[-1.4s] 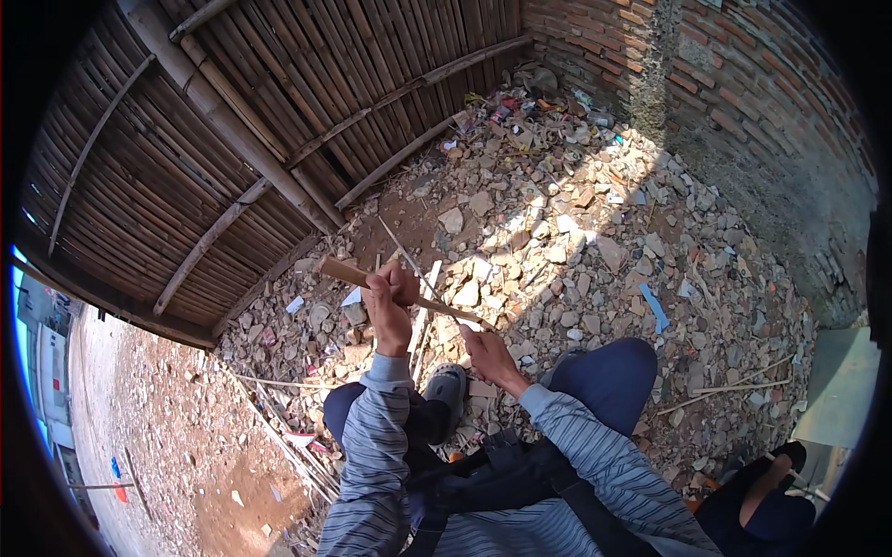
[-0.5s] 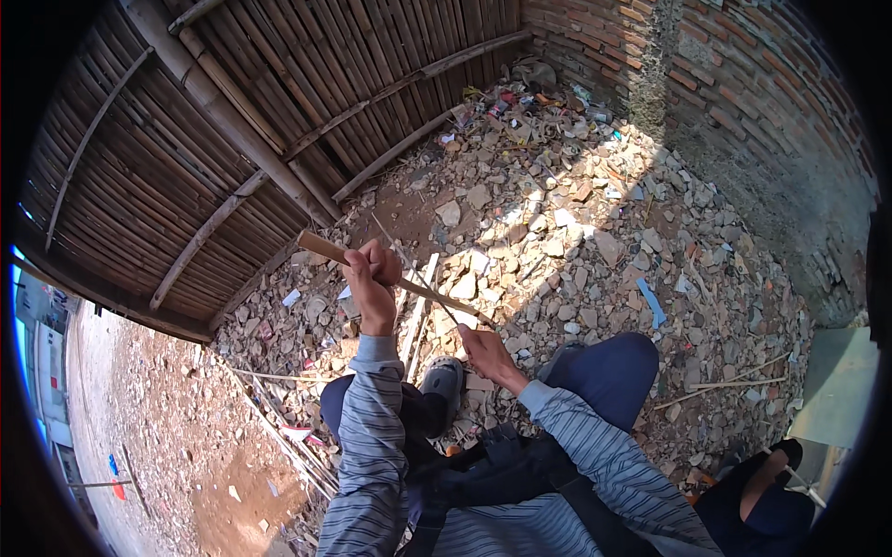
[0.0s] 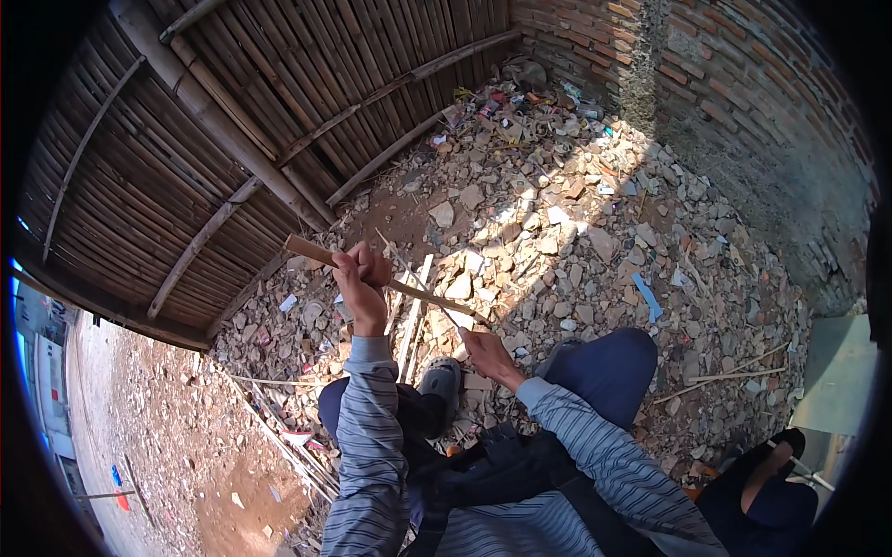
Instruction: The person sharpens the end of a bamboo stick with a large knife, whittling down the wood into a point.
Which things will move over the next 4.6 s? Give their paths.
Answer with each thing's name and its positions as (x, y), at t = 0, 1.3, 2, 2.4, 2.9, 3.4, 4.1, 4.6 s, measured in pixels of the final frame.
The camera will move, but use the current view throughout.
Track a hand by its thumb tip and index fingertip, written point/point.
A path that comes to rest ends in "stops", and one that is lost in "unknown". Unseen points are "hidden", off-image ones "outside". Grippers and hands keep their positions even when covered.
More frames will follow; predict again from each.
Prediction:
large knife: (431, 295) (451, 300) (449, 299) (460, 310) (448, 305) (470, 318) (450, 309) (447, 310)
left hand: (330, 256)/(359, 279) (353, 265)/(348, 220) (381, 240)/(398, 274) (387, 239)/(402, 273) (377, 239)/(393, 274) (385, 237)/(397, 272) (374, 236)/(389, 273) (374, 240)/(385, 275)
right hand: (463, 331)/(477, 357) (477, 327)/(487, 353) (478, 335)/(487, 360) (484, 339)/(493, 361) (475, 336)/(483, 360) (483, 333)/(483, 360) (475, 337)/(481, 363) (476, 341)/(483, 366)

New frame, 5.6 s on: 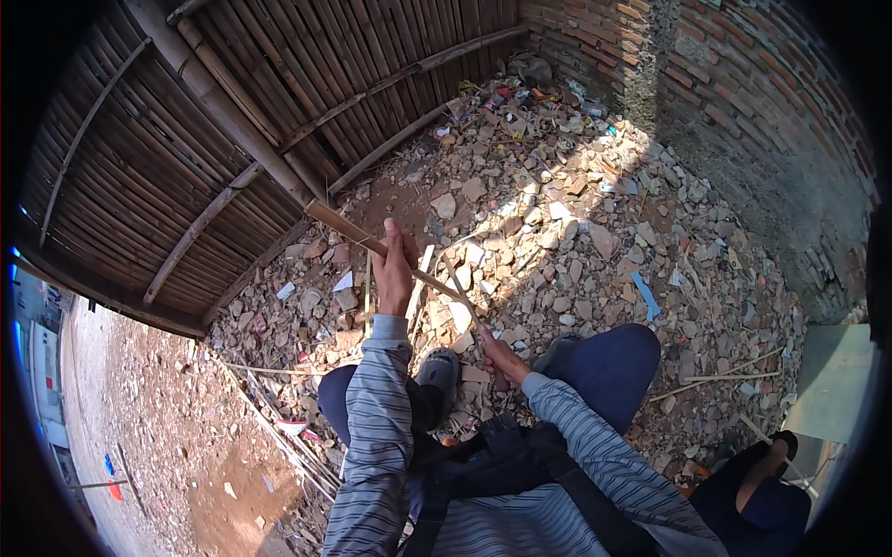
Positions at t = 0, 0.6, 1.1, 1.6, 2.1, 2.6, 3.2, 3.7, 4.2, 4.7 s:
large knife: (471, 312) (446, 292) (429, 276) (423, 277) (429, 279) (428, 274) (426, 273) (436, 269) (432, 274) (425, 274)
left hand: (387, 220)/(397, 258) (368, 225)/(388, 256) (389, 233)/(410, 257) (391, 232)/(401, 231) (403, 234)/(384, 209) (408, 235)/(387, 207) (409, 236)/(384, 204) (412, 232)/(387, 200) (414, 235)/(390, 204) (413, 236)/(390, 207)
right hand: (486, 329)/(487, 355) (473, 324)/(474, 343) (463, 314)/(462, 344) (457, 313)/(467, 342) (458, 310)/(468, 340) (455, 308)/(466, 338) (455, 306)/(465, 339) (460, 301)/(461, 330) (456, 306)/(456, 338) (454, 308)/(464, 338)

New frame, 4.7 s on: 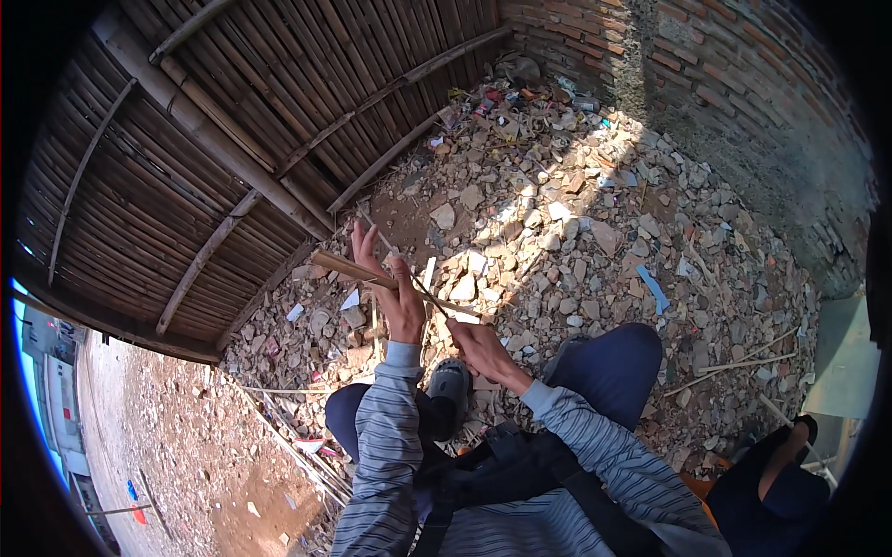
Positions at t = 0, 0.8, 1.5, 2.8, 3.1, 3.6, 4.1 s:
large knife: (421, 290) (427, 287) (439, 290) (453, 298) (434, 290) (442, 295) (463, 309)
right hand: (453, 322)/(465, 350) (459, 321)/(467, 351) (465, 319)/(476, 345) (471, 321)/(477, 346) (464, 324)/(473, 349) (468, 324)/(476, 350) (480, 323)/(477, 348)

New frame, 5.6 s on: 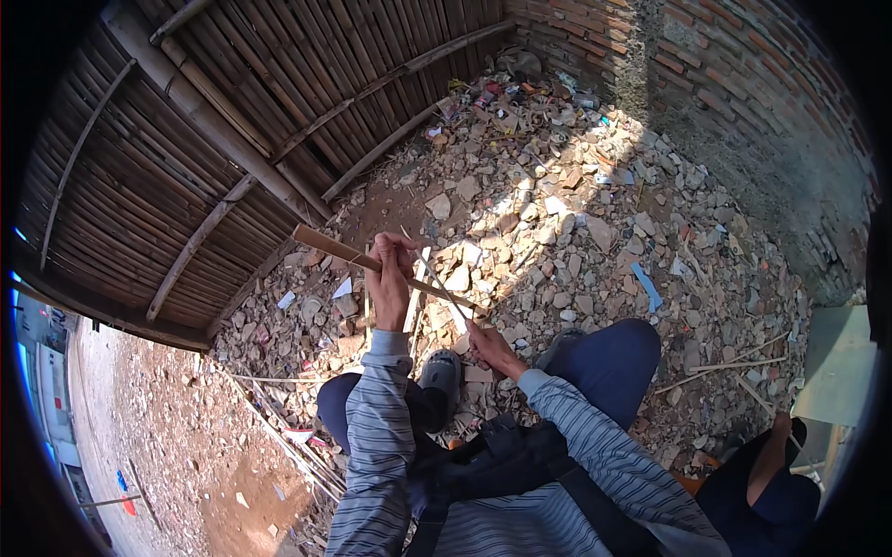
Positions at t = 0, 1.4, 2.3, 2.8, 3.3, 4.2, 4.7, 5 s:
large knife: (446, 295) (449, 295) (446, 294) (447, 297) (449, 297) (457, 304) (475, 326) (481, 318)
right hand: (468, 323)/(477, 349) (469, 322)/(480, 347) (470, 322)/(479, 347) (471, 322)/(480, 350) (470, 324)/(479, 352) (476, 327)/(486, 353) (483, 331)/(490, 359) (488, 330)/(494, 355)

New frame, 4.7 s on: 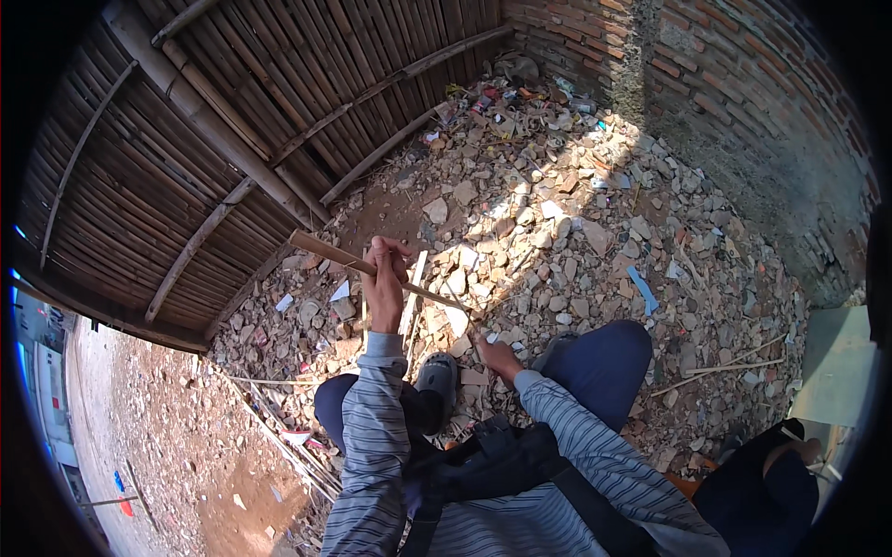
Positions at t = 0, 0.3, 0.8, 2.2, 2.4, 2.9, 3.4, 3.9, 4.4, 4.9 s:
large knife: (475, 327) (481, 320) (457, 307) (455, 301) (462, 313) (467, 313) (461, 310) (457, 301) (472, 317) (472, 318)
left hand: (381, 237)/(411, 251) (390, 234)/(419, 250) (363, 239)/(393, 251) (387, 236)/(416, 254) stops
right hand: (482, 333)/(490, 360) (488, 331)/(493, 357) (472, 328)/(479, 354) (469, 346)/(482, 354) (476, 352)/(483, 358) (474, 351)/(480, 356) (468, 348)/(475, 353) (468, 349)/(476, 356) (471, 350)/(479, 355) (474, 353)/(480, 358)

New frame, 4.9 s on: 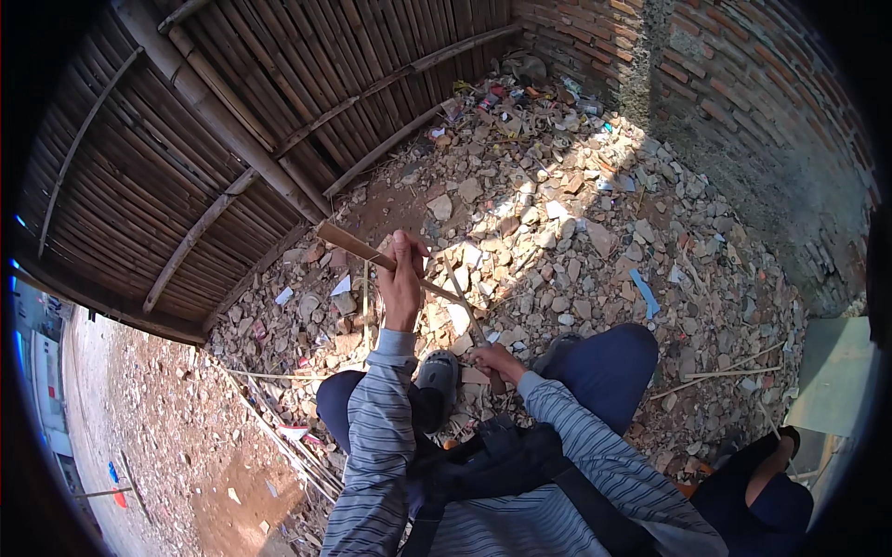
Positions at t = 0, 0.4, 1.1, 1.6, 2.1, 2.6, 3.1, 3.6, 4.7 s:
large knife: (471, 317) (470, 321) (473, 327) (463, 311) (459, 303) (469, 315) (475, 322) (473, 322) (465, 310)

